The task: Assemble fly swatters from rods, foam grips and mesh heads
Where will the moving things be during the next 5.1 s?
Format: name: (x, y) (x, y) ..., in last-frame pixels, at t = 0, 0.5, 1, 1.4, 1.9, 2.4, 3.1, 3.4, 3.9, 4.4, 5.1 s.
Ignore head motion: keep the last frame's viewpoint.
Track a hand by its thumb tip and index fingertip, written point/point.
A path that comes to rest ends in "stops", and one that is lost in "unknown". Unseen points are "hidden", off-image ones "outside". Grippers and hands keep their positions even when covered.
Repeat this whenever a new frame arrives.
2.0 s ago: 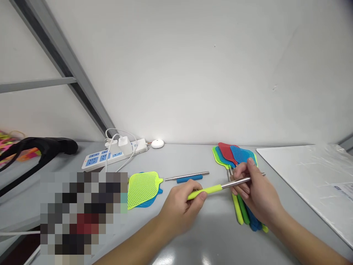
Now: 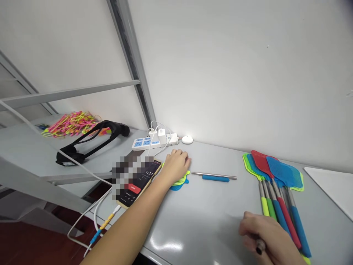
telescopic metal rod: (260, 247) (251, 244) (250, 214) (307, 192) (262, 205) (246, 185) (243, 187) (244, 187) (249, 185) (251, 187) (260, 202)
lime green mesh swatter head: (178, 177) (178, 181) (221, 215) (251, 175) (233, 169) (210, 159) (208, 160) (210, 159) (213, 159) (213, 160) (224, 156)
left hand: (190, 158)/(188, 162) (192, 152)/(188, 163) (255, 173)/(252, 178) (209, 146)/(221, 151) (238, 180)/(244, 184) (217, 163)/(228, 169) (224, 168)/(234, 178) (230, 170)/(236, 179) (227, 167)/(244, 175) (232, 171)/(246, 177) (239, 171)/(252, 180)
right hand: (247, 233)/(245, 242) (243, 236)/(242, 240) (244, 211)/(240, 206) (279, 184)/(275, 193) (249, 200)/(259, 211) (253, 194)/(242, 190) (252, 196)/(239, 187) (253, 196)/(242, 186) (264, 196)/(251, 181) (258, 195)/(245, 184) (254, 192)/(252, 207)

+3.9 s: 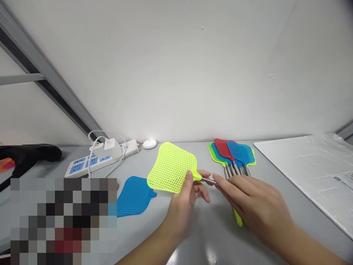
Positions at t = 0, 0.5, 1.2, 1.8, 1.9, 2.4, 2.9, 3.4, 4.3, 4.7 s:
telescopic metal rod: (214, 183) (215, 185) (225, 203) (218, 184) (218, 184) (228, 198) (206, 178) (209, 184) (197, 177) (192, 176)
lime green foam grip: hidden hidden (279, 250) (277, 244) (277, 243) (275, 239) (221, 187) hidden hidden hidden
lime green mesh swatter head: (172, 168) (172, 170) (181, 163) (179, 162) (181, 163) (188, 160) (167, 154) (172, 149) (152, 146) (133, 151)
left hand: (189, 172)/(208, 174) (195, 174)/(210, 176) (200, 175)/(215, 178) (192, 172)/(202, 172) (195, 172)/(203, 170) (202, 173)/(214, 177) (183, 160)/(191, 162) (185, 162)/(196, 164) (174, 158)/(180, 159) (177, 163)/(183, 173)
right hand: (229, 190)/(215, 179) (223, 193)/(210, 184) (218, 193)/(219, 212) (220, 189)/(213, 184) (219, 188)/(213, 188) (219, 186)/(219, 207) (217, 186)/(221, 201) (217, 189)/(217, 211) (211, 191)/(228, 207) (217, 189)/(229, 200)

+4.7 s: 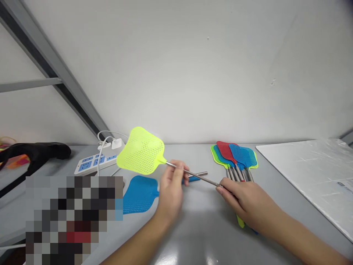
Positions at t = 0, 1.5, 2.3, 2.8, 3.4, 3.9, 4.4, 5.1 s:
telescopic metal rod: (196, 176) (175, 163) (200, 197) (197, 180) (174, 192) (162, 171) (151, 169) (125, 170)
lime green foam grip: hidden (289, 151) (311, 174) (305, 168) (288, 184) (298, 170) (287, 172) (255, 179)
lime green mesh swatter head: (141, 151) (35, 173) (47, 228) (38, 209) outside (1, 177) outside outside
left hand: (182, 163)/(187, 172) (146, 155)/(149, 177) (212, 186)/(211, 212) (194, 170)/(192, 195) (205, 179)/(201, 204) (181, 162)/(176, 181) (166, 158)/(169, 177) (165, 157)/(166, 178)
right hand: (219, 190)/(231, 200) (252, 158)/(250, 156) (224, 192)/(224, 188) (229, 175)/(238, 180) (217, 190)/(224, 194) (229, 173)/(239, 177) (232, 172)/(238, 175) (229, 174)/(235, 178)

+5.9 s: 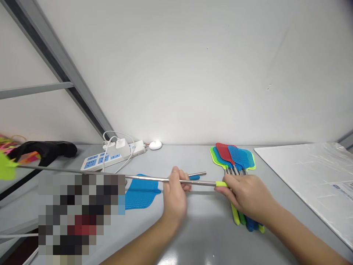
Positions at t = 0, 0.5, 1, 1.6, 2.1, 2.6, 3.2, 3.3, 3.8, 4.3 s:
telescopic metal rod: (127, 176) (131, 182) (168, 165) (176, 168) (173, 174) (193, 165) (193, 167) (193, 172) (191, 168) (193, 176)
lime green foam grip: (222, 185) (237, 176) (259, 164) (261, 166) (245, 176) (258, 165) (256, 168) (246, 175) (239, 172) (233, 182)
lime green mesh swatter head: (6, 166) outside (52, 166) (73, 169) (72, 170) (111, 161) (115, 166) (130, 172) (125, 164) (138, 169)
left hand: (173, 166)/(178, 184) (168, 164)/(175, 186) (141, 153)/(151, 171) (148, 157)/(156, 172) (164, 159)/(171, 180) (128, 151)/(147, 156) (137, 156)/(154, 160) (147, 160)/(166, 164) (138, 157)/(155, 156) (152, 161)/(164, 168)
right hand: (220, 186)/(233, 191) (229, 179)/(245, 184) (248, 161)/(260, 170) (248, 162)/(269, 173) (229, 174)/(248, 183) (246, 165)/(259, 172) (240, 168)/(259, 176) (233, 173)/(253, 181) (234, 178)/(247, 182) (230, 186)/(235, 187)

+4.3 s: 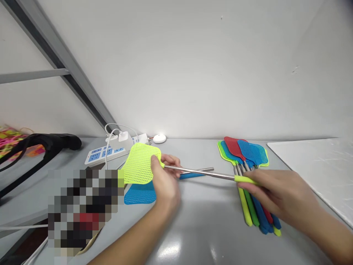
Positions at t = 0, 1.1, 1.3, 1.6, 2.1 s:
telescopic metal rod: (201, 172) (202, 190) (210, 196) (253, 165) (259, 171)
lime green foam grip: (247, 180) (216, 204) (243, 242) (287, 209) (269, 205)
lime green mesh swatter head: (141, 163) (169, 157) (181, 156) (232, 138) (252, 148)
left hand: (155, 156)/(169, 163) (185, 158)/(203, 176) (200, 164)/(214, 180) (235, 203)/(233, 210) (230, 200)/(230, 214)
right hand: (244, 184)/(248, 186) (214, 205)/(229, 222) (222, 215)/(239, 228) (261, 180)/(279, 195) (259, 178)/(275, 191)

